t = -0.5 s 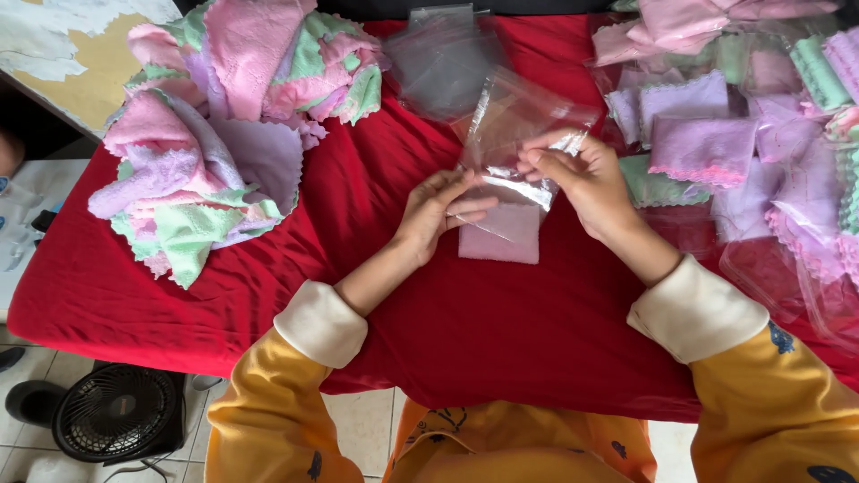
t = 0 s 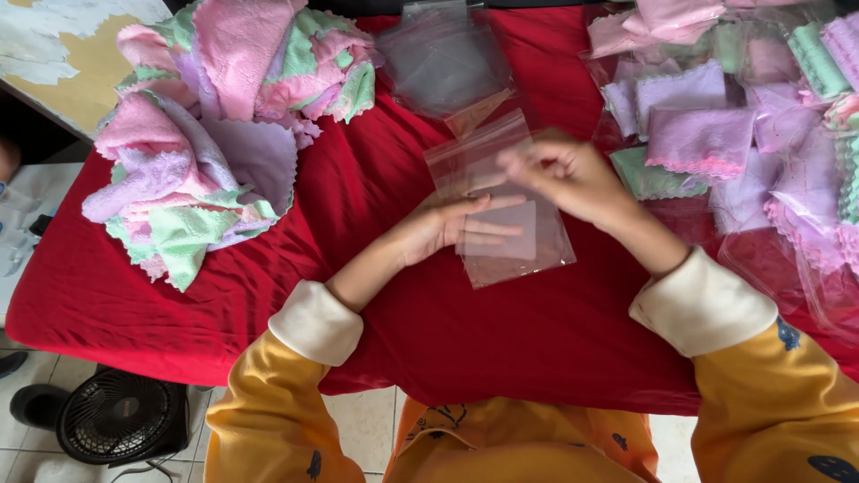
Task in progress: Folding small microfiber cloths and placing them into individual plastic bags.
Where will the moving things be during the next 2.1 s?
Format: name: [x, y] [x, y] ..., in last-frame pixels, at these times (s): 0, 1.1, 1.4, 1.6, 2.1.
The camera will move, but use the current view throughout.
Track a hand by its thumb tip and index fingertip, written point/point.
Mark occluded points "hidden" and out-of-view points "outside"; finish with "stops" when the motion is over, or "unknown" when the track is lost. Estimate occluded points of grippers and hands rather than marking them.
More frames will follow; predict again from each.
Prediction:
clear plastic bag: [499, 199] [513, 222] stops
folded lilac microfiber cloth: [498, 231] [584, 95] [550, 121] [541, 140] [553, 155]
left hand: [491, 202]/[513, 188] [506, 239]/[511, 234] [510, 246]/[519, 235] [510, 240]/[520, 227] [507, 238]/[519, 214]
right hand: [522, 165]/[514, 171] [592, 110]/[634, 61] [554, 141]/[583, 83] [549, 157]/[569, 94] [564, 166]/[567, 98]

